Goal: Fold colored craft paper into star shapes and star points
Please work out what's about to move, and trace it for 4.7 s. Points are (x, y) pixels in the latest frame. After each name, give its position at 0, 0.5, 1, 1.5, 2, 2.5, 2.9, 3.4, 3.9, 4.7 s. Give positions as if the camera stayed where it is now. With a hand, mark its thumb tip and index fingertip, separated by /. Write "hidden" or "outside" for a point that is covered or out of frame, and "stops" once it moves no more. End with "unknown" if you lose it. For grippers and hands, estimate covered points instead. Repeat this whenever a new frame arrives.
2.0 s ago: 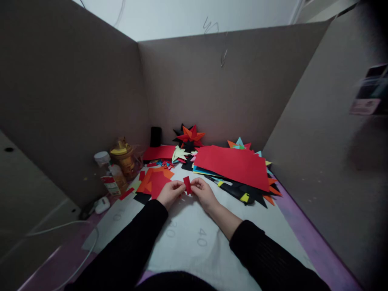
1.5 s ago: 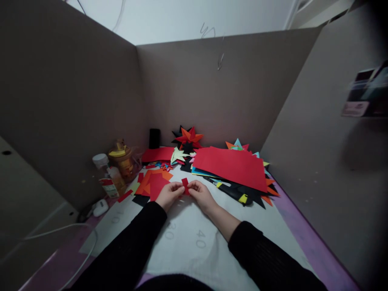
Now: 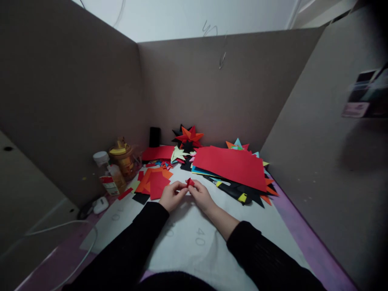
small folded red paper: (190, 184) (186, 187) (185, 191) (187, 193) (187, 192) (187, 190) (187, 190) (186, 190) (188, 192) (185, 193)
left hand: (188, 189)/(188, 188) (180, 188)/(181, 186) (180, 192)/(183, 188) (182, 204)/(189, 201) (181, 204)/(188, 203) (182, 202)/(191, 196) (184, 203)/(191, 198) (184, 205)/(190, 200) (185, 204)/(190, 200) (184, 198)/(185, 199)
right hand: (189, 186)/(185, 185) (194, 188)/(191, 179) (191, 196)/(187, 200) (195, 196)/(191, 200) (194, 190)/(193, 194) (193, 190)/(192, 192) (193, 190)/(192, 192) (191, 191)/(192, 190) (199, 191)/(193, 188) (194, 201)/(185, 200)

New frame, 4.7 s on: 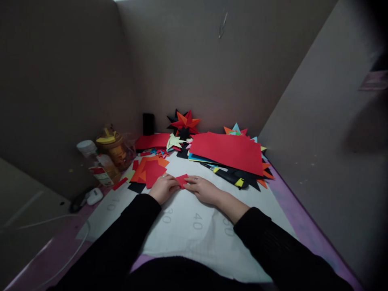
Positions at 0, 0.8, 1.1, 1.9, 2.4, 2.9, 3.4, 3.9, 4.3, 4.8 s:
left hand: (180, 186)/(181, 187) (181, 180)/(178, 184) (181, 180)/(177, 183) (175, 181)/(175, 180) (181, 177)/(178, 169) (185, 181)/(181, 176) stops
right hand: (191, 188)/(181, 187) (190, 189)/(182, 189) (189, 190)/(182, 191) (197, 187)/(184, 183) (192, 180)/(189, 177) (194, 182)/(189, 179) (189, 182)/(188, 179) (194, 181)/(189, 180) (190, 179)/(190, 177) (189, 177)/(189, 177)

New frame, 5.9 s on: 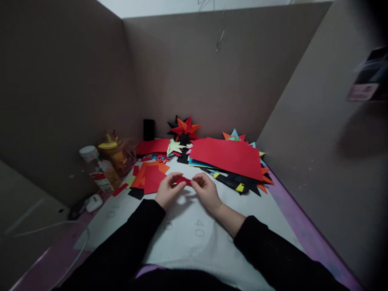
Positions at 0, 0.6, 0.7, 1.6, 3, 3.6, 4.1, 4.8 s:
small folded red paper: (184, 181) (186, 184) (186, 185) (183, 183) (187, 177) (180, 184) (180, 191) (180, 196)
left hand: (185, 182)/(182, 175) (182, 182)/(180, 182) (181, 182)/(180, 183) (180, 182)/(180, 185) (182, 182)/(177, 178) (181, 179)/(178, 182) (185, 186)/(184, 186) (183, 185)/(183, 184)
right hand: (192, 181)/(193, 180) (194, 182)/(192, 181) (194, 182)/(191, 181) (197, 176)/(193, 177) (194, 177)/(195, 182) (183, 199)/(186, 198) (188, 193)/(185, 191) (185, 201)/(180, 194)

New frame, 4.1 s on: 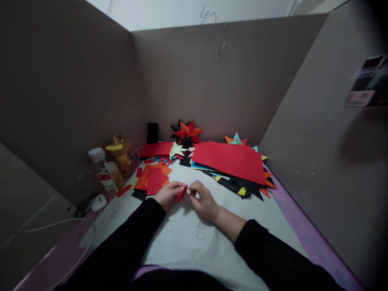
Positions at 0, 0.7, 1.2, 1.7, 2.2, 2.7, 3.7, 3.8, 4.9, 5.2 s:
small folded red paper: (182, 193) (182, 197) (184, 190) (187, 187) (185, 183) (184, 189) stops
left hand: (187, 188)/(186, 188) (185, 187)/(185, 186) (181, 178)/(182, 183) (188, 189)/(186, 187) (185, 188)/(180, 183) (179, 193)/(183, 192) (184, 206)/(188, 206) (185, 205)/(188, 206) (185, 204)/(190, 201) (184, 205)/(189, 202)
right hand: (190, 195)/(188, 193) (187, 203)/(183, 195) (190, 191)/(186, 191) (191, 192)/(187, 192) (190, 192)/(185, 193) (189, 195)/(187, 198) (189, 189)/(190, 190) stops

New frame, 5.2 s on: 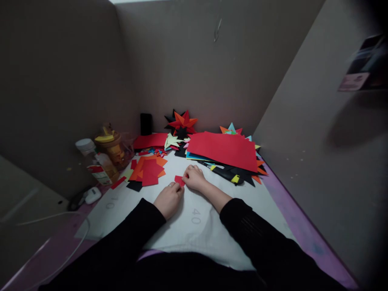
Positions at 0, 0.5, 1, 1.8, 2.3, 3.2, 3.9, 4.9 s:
left hand: (179, 194)/(184, 191) (181, 196)/(185, 193) (171, 195)/(178, 191) (179, 183)/(178, 183) (182, 180)/(179, 181) stops
right hand: (183, 178)/(185, 180) (192, 170)/(189, 170) (190, 188)/(180, 186) (190, 190)/(181, 189) (192, 191)/(184, 193) (192, 189)/(182, 188) (190, 191)/(183, 190) (190, 192)/(182, 193)

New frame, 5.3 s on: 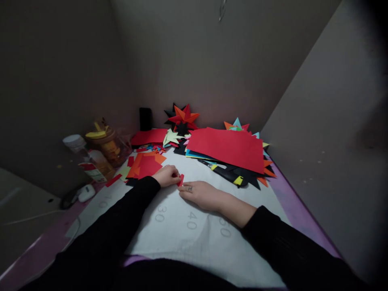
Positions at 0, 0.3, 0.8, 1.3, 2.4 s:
small folded red paper: (181, 180) (180, 180) (179, 180) (180, 178) (188, 173)
left hand: (180, 179)/(178, 180) (177, 176)/(173, 173) (175, 169)/(175, 171) (182, 178)/(178, 171) (173, 165)/(173, 167)
right hand: (186, 197)/(178, 196) (187, 198)/(178, 197) (188, 200)/(177, 196) (190, 195)/(179, 192) (195, 175)/(194, 178)

